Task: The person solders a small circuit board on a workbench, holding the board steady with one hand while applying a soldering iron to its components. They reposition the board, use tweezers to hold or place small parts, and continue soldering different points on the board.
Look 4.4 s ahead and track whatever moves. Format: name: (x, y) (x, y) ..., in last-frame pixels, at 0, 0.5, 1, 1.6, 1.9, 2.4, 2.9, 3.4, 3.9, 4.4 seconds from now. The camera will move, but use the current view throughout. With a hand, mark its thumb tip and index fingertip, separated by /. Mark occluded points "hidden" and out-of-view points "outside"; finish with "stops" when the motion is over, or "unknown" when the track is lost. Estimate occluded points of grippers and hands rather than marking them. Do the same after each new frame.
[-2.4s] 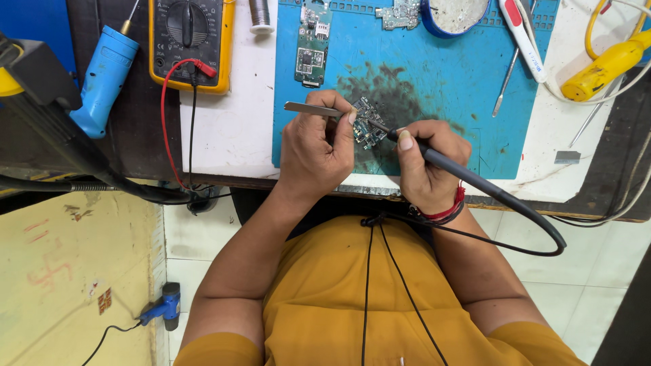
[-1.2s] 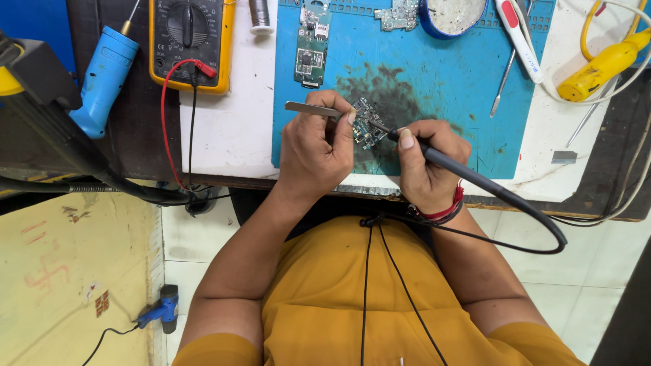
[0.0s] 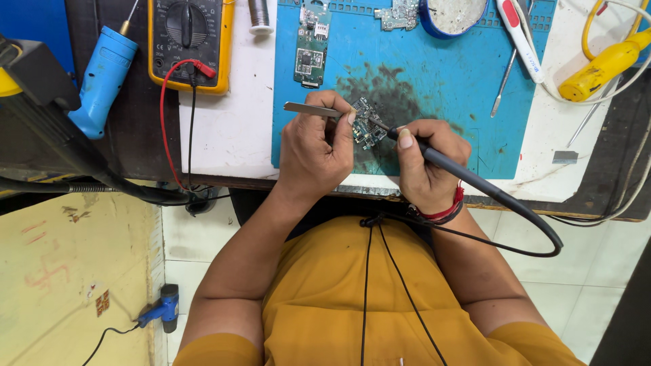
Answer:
black soldering iron: (436, 158) (438, 156) (438, 157) (436, 156) (439, 156) (404, 167) (444, 151) (437, 155) stops
right hand: (406, 131)/(407, 133) (407, 129)/(406, 133) (406, 130)/(406, 132) (405, 129)/(405, 131) (410, 125)/(409, 115) (380, 137)/(382, 121) (408, 125)/(409, 121) (401, 128)/(403, 128) stops

